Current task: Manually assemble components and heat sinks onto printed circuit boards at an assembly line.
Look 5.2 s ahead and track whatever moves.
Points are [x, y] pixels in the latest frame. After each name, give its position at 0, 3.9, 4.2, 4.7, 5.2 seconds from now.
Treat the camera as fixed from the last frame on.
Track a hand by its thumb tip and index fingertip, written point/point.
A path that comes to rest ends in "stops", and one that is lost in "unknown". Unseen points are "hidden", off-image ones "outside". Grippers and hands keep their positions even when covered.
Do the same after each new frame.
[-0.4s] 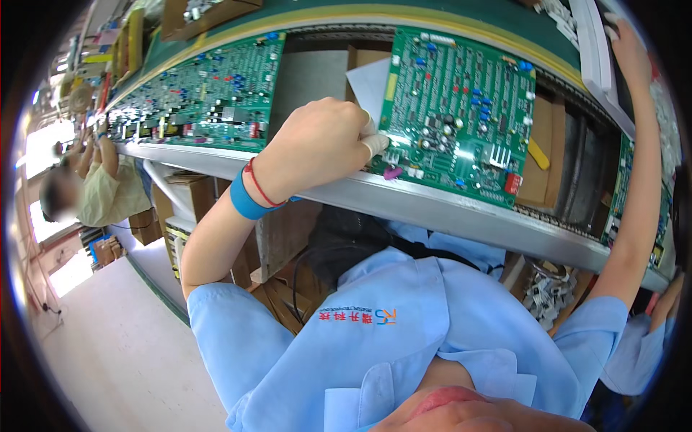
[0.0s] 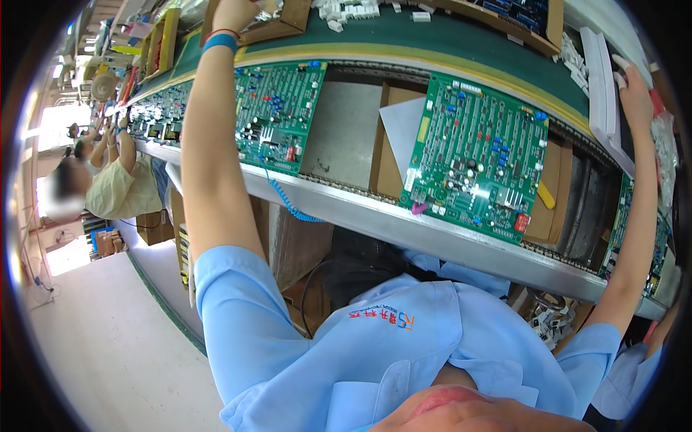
black cylindrical capacitor: hidden hidden [458, 195] [436, 200] [432, 199]
left hand: [261, 6]/[258, 3] [342, 21]/[349, 9] [363, 75]/[365, 55] [360, 146]/[354, 134] [355, 164]/[349, 150]
right hand: [620, 70]/[615, 54] [526, 55]/[514, 31] [476, 197]/[473, 174] [469, 205]/[456, 189] [472, 199]/[459, 185]

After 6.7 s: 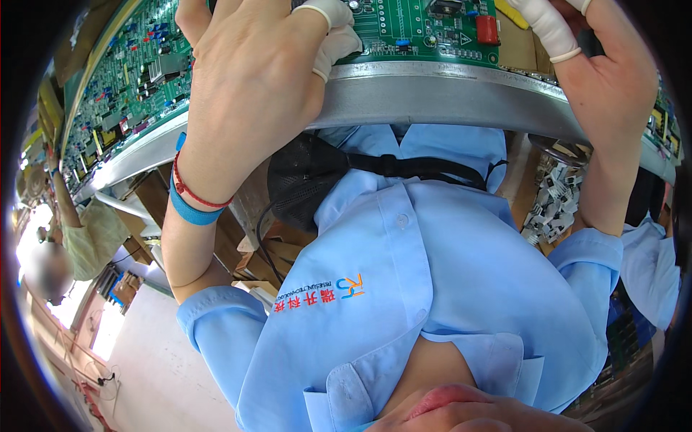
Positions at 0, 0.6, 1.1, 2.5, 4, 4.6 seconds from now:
left hand: [338, 48]/[330, 33] [343, 56]/[326, 39] [278, 5]/outside [273, 40]/[277, 16] [158, 255]/[156, 250] [201, 269]/[192, 265]
right hand: [519, 3]/outside [537, 13]/outside [554, 29]/outside [572, 29]/[563, 2] [657, 177]/[655, 161] unknown

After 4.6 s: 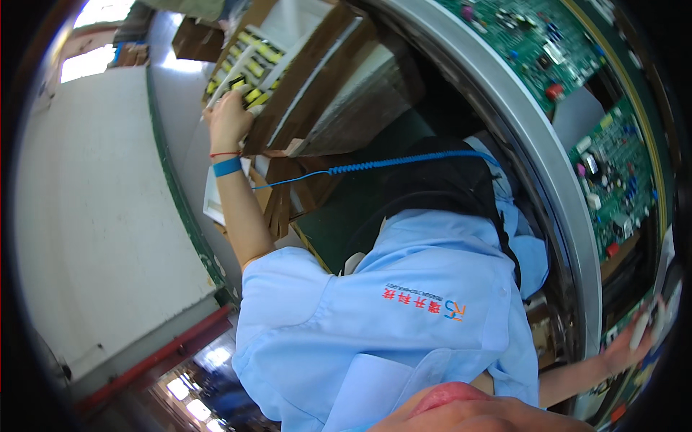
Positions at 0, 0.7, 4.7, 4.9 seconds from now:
yellow and black transformer: [238, 85] [407, 10] [626, 236] [629, 248]
left hand: [248, 108]/[244, 96] [358, 14]/outside [599, 205]/[623, 187] [606, 222]/[625, 207]
right hand: [645, 324]/[661, 302] [609, 231]/[625, 218] unknown

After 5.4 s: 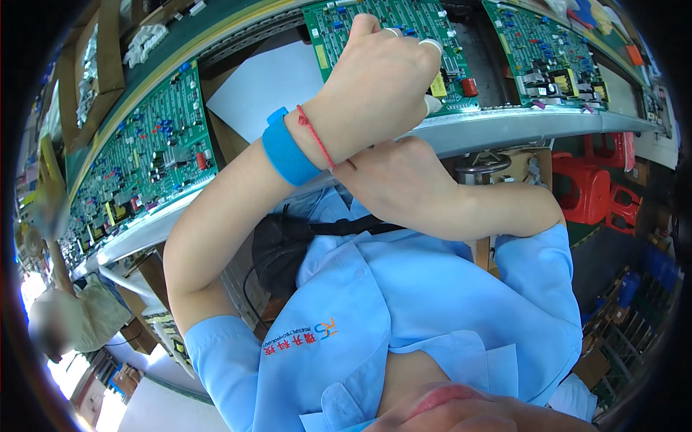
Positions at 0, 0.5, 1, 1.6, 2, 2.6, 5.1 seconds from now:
green circuit board: [400, 43] [524, 41] stops
green circuit board: [173, 135] [173, 135] [173, 135] [182, 133] [298, 76] [325, 76] [325, 76]
yellow and black transformer: [437, 84] [543, 72] stops
left hand: [414, 105]/[422, 65] [256, 122]/[248, 68] [126, 184]/[115, 163] [155, 160]/[157, 132] [265, 103]/[276, 77] outside [256, 135]/[245, 147]
right hand: [356, 172]/[346, 157] [425, 148]/[413, 123] [501, 124]/[470, 92] [504, 74]/[489, 57] outside outside unknown

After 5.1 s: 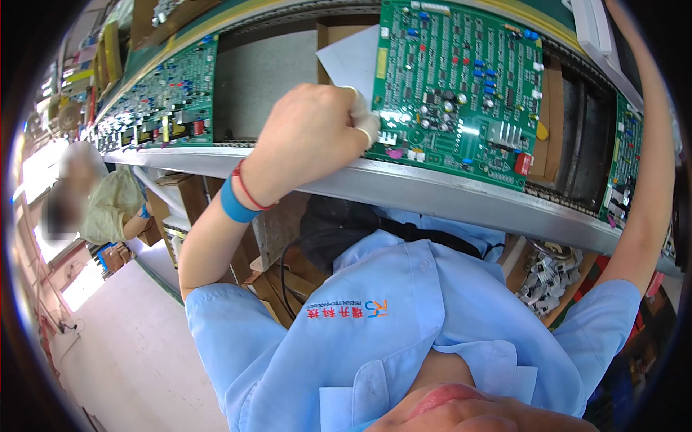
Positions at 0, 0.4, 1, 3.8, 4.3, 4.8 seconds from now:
left hand: [368, 119]/[349, 124] outside outside [374, 114]/[412, 77] [375, 117]/[409, 89] [370, 47]/[395, 16]

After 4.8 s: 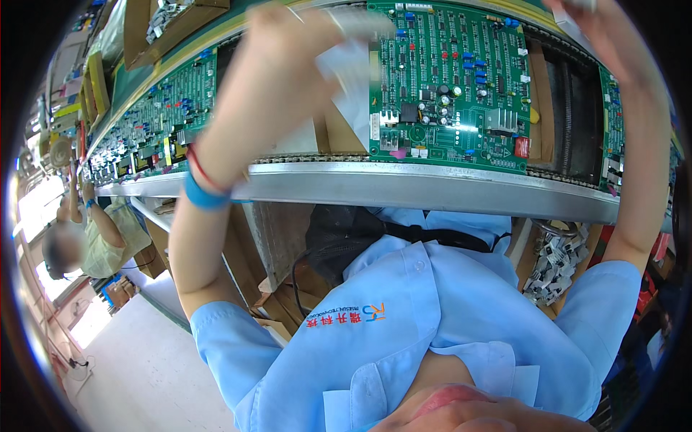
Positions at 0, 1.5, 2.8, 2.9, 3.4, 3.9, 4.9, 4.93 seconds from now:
white plastic connector: hidden hidden [408, 144] [415, 141] [424, 146] [434, 152] stops
left hand: [349, 51]/[370, 18] [328, 33]/[323, 22] [389, 139]/[396, 125] [392, 138]/[400, 121] [357, 180]/[358, 158] [197, 285]/[195, 281] [158, 268]/[155, 262] [153, 269]/[150, 261]
right hand: outside [444, 140]/[428, 123] [606, 237]/[611, 235] [589, 229]/[595, 226] [588, 207]/[595, 205] [657, 190]/[663, 167] [469, 142]/[459, 122] [467, 142]/[456, 122]

